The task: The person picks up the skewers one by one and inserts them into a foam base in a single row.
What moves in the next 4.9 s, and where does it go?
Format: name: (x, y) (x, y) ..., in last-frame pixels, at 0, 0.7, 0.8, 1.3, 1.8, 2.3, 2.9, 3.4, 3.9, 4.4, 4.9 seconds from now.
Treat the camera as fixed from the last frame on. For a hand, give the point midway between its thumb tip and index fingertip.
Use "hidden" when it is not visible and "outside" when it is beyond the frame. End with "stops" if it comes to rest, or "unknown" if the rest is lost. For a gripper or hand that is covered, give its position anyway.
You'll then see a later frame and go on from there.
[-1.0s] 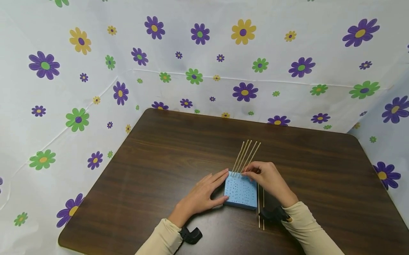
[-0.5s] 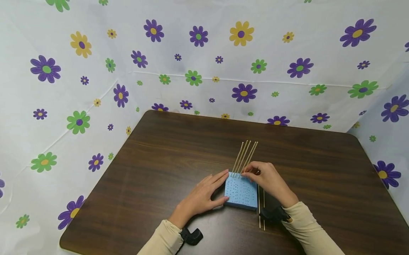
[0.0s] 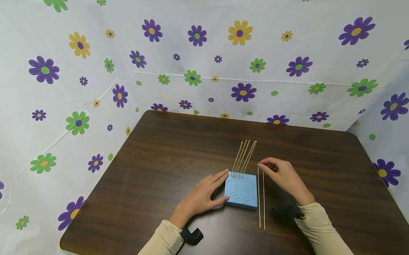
thin wooden skewer: (264, 199) (264, 199) (264, 199) (264, 198) (265, 198) (275, 200) (282, 190) (276, 170) (272, 153) (258, 157) (253, 157)
right hand: (260, 167) (269, 177) (268, 178) (268, 181) (268, 182) (269, 184) (273, 177) (269, 152) (256, 166) (249, 171) (247, 173)

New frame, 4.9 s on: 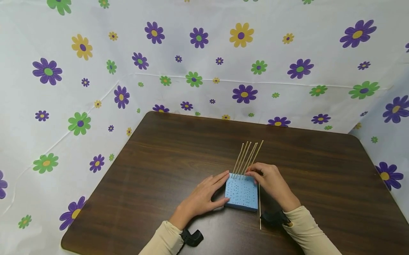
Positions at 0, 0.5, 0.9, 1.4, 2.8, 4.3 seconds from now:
thin wooden skewer: (259, 200) (259, 200) (259, 200) (259, 200) (272, 174) (259, 160)
right hand: (248, 175) (252, 174) (251, 174) (250, 177) (270, 162) (254, 172)

